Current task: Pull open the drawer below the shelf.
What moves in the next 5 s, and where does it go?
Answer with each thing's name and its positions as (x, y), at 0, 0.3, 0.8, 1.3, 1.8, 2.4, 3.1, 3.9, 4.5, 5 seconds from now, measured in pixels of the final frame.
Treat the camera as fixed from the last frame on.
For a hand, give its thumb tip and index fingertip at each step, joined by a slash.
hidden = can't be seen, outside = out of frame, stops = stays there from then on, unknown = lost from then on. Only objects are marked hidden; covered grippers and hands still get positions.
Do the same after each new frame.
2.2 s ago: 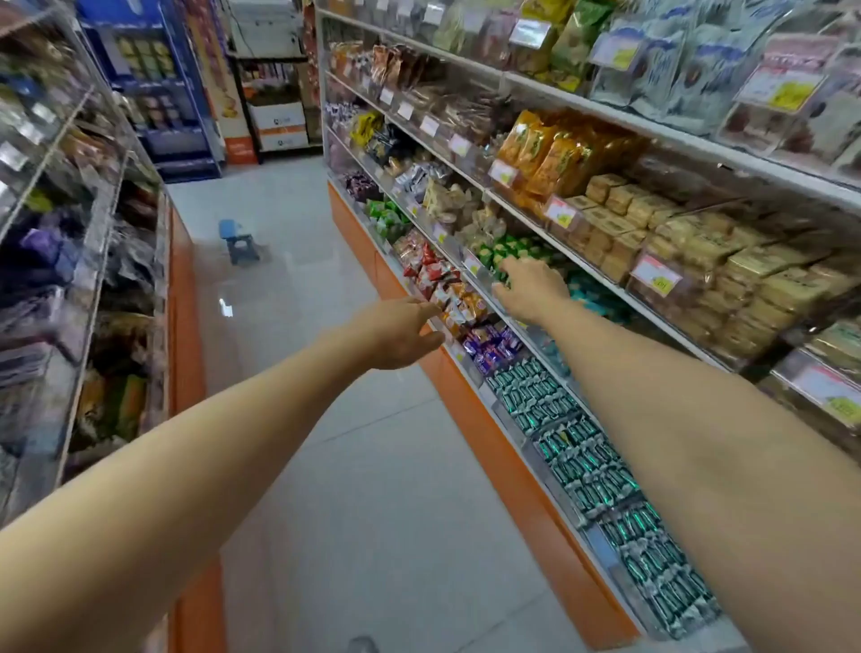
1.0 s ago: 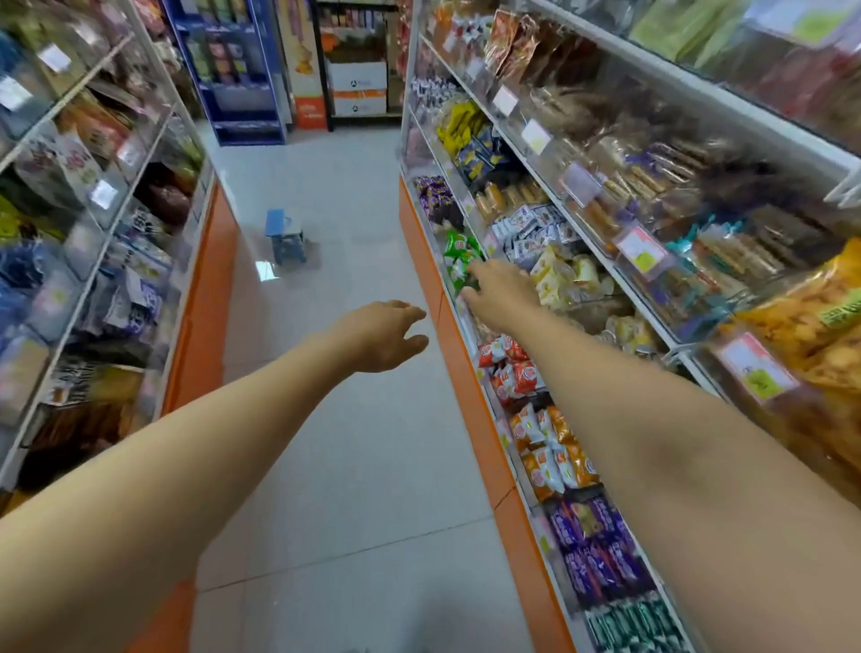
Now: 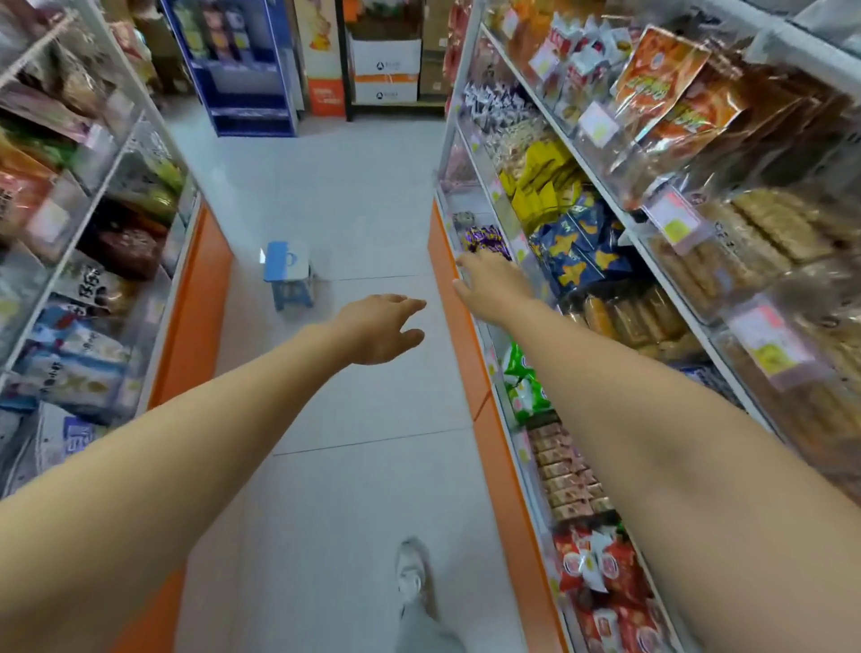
orange drawer: (456, 310) (456, 310) (456, 310) (456, 310) (456, 310) (456, 310) (456, 310) (456, 310) (458, 293) (450, 291)
left hand: (422, 328)/(424, 294) (400, 230)/(400, 210) (356, 146)/(361, 137) (373, 106)/(378, 102) (382, 82)/(388, 83) (409, 81)/(418, 84) (421, 112)/(434, 120) (422, 233)/(438, 233) (425, 251)/(445, 240) (411, 249)/(429, 240)
right hand: (457, 276)/(460, 259) (432, 205)/(435, 195) (389, 133)/(393, 128) (406, 102)/(410, 101) (410, 88)/(416, 90) (434, 94)/(438, 99) (441, 127)/(450, 134) (430, 248)/(442, 250) (436, 266)/(454, 263) (423, 251)/(434, 253)

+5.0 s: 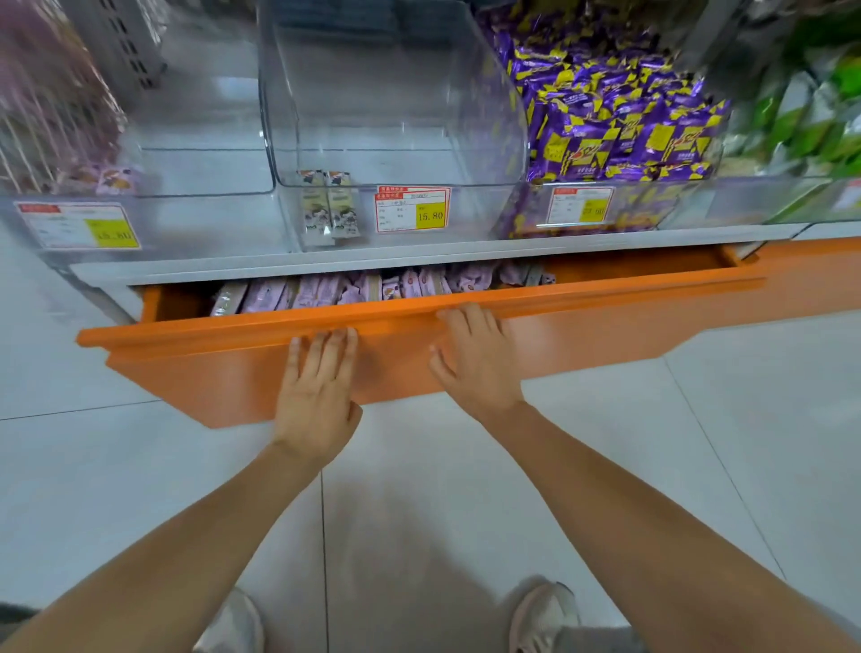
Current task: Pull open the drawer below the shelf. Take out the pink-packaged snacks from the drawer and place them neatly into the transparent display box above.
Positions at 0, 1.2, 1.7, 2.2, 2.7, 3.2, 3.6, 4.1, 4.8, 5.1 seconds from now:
orange drawer: (430, 330) (473, 373) (484, 379) stops
pink snack packet: hidden hidden hidden (276, 429) (276, 429) (283, 421) (297, 380) (300, 383) (319, 403) (333, 381)
pink snack packet: hidden hidden hidden (373, 348) (369, 352) (363, 374) (327, 382) (327, 377) (350, 401) (368, 377)
left hand: (344, 407)/(345, 334) (363, 541)/(365, 462) (335, 539)/(333, 460) (214, 395)/(184, 350) (216, 397)/(200, 366) (283, 422)/(270, 398) (289, 370)/(296, 356) (291, 372)/(299, 375) (349, 409)/(330, 390) (364, 395)/(331, 367)
right hand: (435, 343)/(444, 312) (442, 500)/(451, 440) (435, 452)/(444, 418) (361, 373)/(364, 333) (364, 365)/(367, 338) (359, 377)/(377, 331) (325, 391)/(328, 344) (328, 379)/(338, 343) (340, 361)/(353, 337) (335, 348)/(346, 325)

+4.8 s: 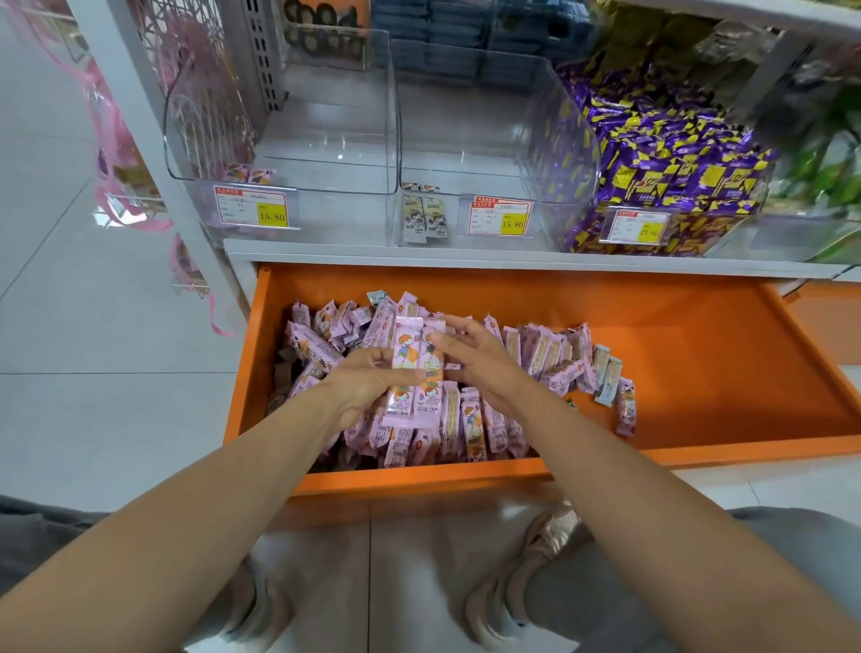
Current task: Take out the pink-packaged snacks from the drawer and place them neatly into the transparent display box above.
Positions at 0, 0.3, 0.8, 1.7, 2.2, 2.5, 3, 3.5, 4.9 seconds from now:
pink snack packet: (404, 370) (422, 350) (408, 195) (277, 185) (283, 192) stops
pink snack packet: (429, 372) (450, 350) (442, 203) (305, 185) (309, 193) stops
pink snack packet: hidden hidden hidden hidden hidden hidden (296, 414) (300, 392) (369, 364)
pink snack packet: (382, 428) (382, 428) (382, 428) (382, 428) (382, 428) (382, 428) (382, 428) (386, 412) (400, 369)
left hand: (430, 377)/(411, 362) (450, 361)/(417, 342) (329, 200)/(322, 180) (224, 242)/(232, 180) (229, 246)/(232, 180) (230, 254)/(229, 180) (295, 382)/(277, 335) (309, 389)/(298, 378) (369, 348)/(373, 349)
right hand: (429, 335)/(434, 320) (430, 321)/(434, 307) (427, 151)/(432, 147) (283, 161)/(295, 154) (291, 179)/(313, 185) (301, 154)/(305, 149) (332, 317)/(337, 326) (383, 386)/(400, 365) (400, 348)/(403, 322)

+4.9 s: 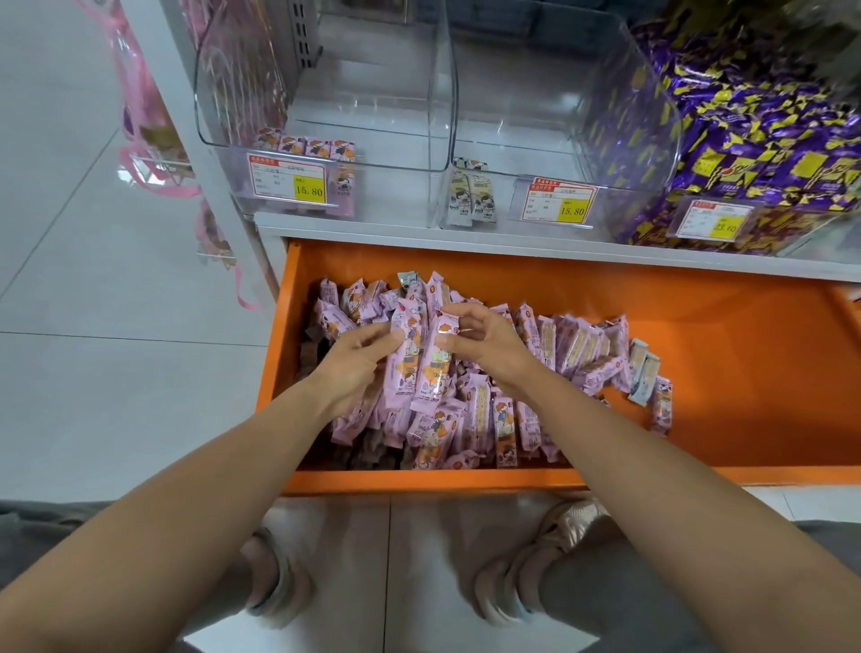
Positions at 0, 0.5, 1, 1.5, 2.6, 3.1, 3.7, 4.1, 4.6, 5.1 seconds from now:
pink snack packet: (402, 354) (399, 352) (339, 257) (352, 83) (370, 178) stops
pink snack packet: (436, 362) (424, 357) (377, 267) (383, 90) (396, 179) stops
pink snack packet: hidden hidden hidden hidden hidden hidden (360, 395) (386, 375) (367, 321) (416, 353)
pink snack packet: hidden hidden hidden hidden hidden hidden (324, 405) (324, 405) (324, 405) (348, 413)
left hand: (404, 337)/(406, 337) (420, 365)/(412, 334) (357, 250)/(352, 237) (288, 198)/(307, 159) (281, 204)/(307, 158) (288, 269)/(303, 250) (304, 356)/(297, 312) (309, 343)/(311, 337) (365, 345)/(340, 363) (371, 379)/(355, 382)
right hand: (436, 339)/(440, 311) (417, 337)/(426, 305) (362, 219)/(373, 195) (371, 58)/(373, 35) (371, 150)/(372, 134) (310, 130)/(306, 153) (347, 373)/(387, 349) (385, 354)/(396, 335) (366, 314)/(372, 296) (418, 334)/(435, 317)

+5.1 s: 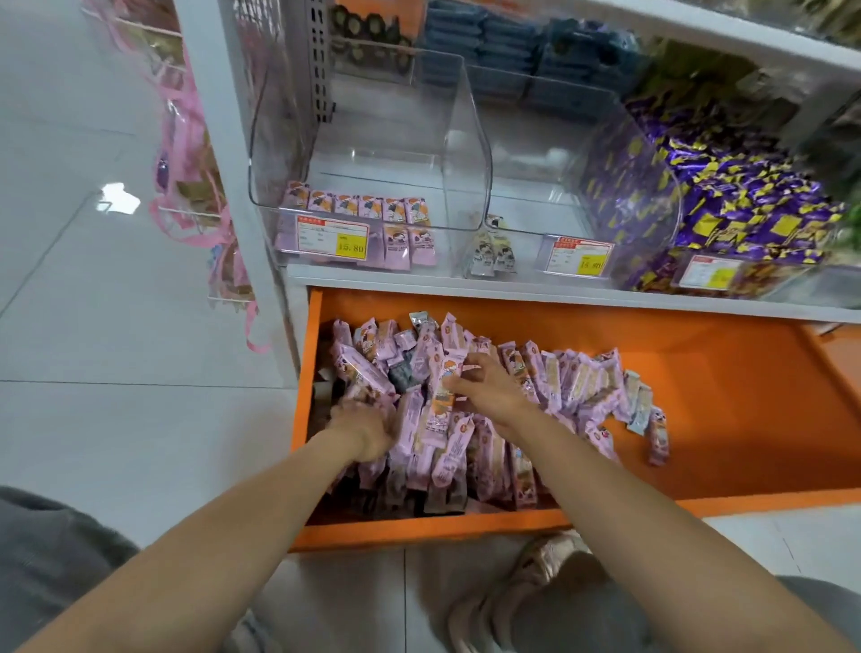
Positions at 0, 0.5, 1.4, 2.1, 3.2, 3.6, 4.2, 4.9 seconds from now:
pink snack packet: (441, 397) (436, 414) (469, 423) (435, 392) (399, 220) (420, 171) (426, 213) (435, 221)
pink snack packet: (369, 458) (354, 448) (421, 395) (403, 388) (338, 247) (326, 226) (333, 228) (335, 172)
left hand: (393, 423)/(373, 426) (357, 413)/(369, 415) (415, 384)/(406, 365) (411, 379)/(400, 356) (341, 218)/(333, 223) (325, 201)/(321, 207) (314, 195)/(314, 185) (339, 160)/(318, 170)
right hand: (445, 379)/(457, 361) (436, 395)/(453, 375) (447, 389)/(433, 402) (432, 371)/(441, 346) (427, 256)/(441, 210) (432, 175)/(444, 167) (439, 220)/(454, 230) (337, 181)/(355, 163)

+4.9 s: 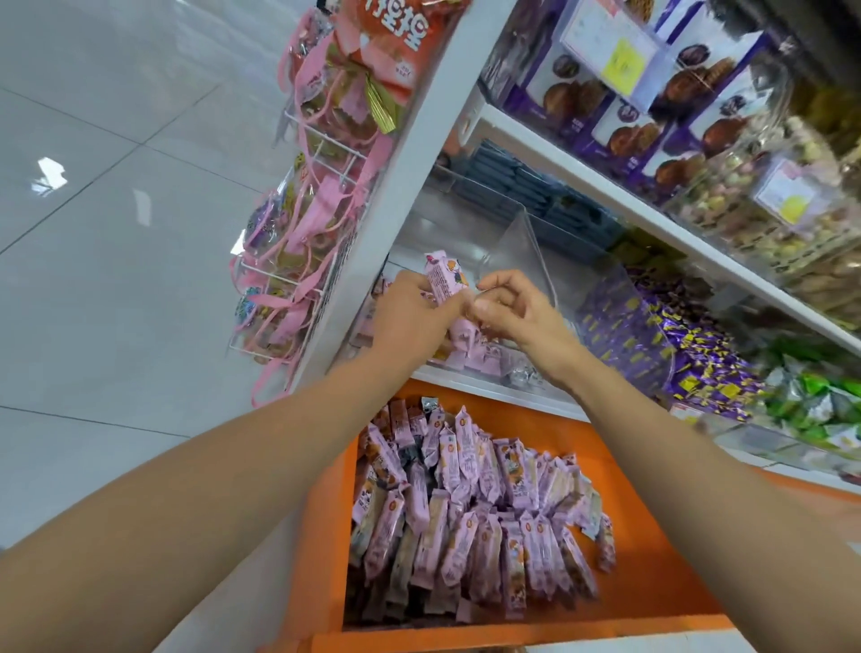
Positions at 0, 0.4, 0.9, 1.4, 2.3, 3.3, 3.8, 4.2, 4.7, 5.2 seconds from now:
pink snack packet: (449, 289) (491, 286) (480, 282) stops
pink snack packet: hidden hidden hidden hidden hidden (467, 453) (479, 464) (487, 457) (481, 444) (485, 446)
left hand: (471, 289)/(441, 287) (447, 297)/(446, 306) (405, 349)/(433, 316) (401, 343)/(431, 313) (425, 367)/(446, 351) (419, 464)/(415, 457) (459, 461)/(451, 459) (479, 462)/(454, 449) (491, 459)/(470, 446) (484, 450)/(468, 440)
right hand: (468, 306)/(475, 291) (494, 300)/(509, 292) (476, 279)/(482, 285) (475, 294)/(480, 291) (479, 284)/(464, 278) (460, 466)/(471, 457) (473, 479)/(487, 460) (478, 469)/(488, 449) (485, 457)/(483, 448) (491, 465)/(485, 454)

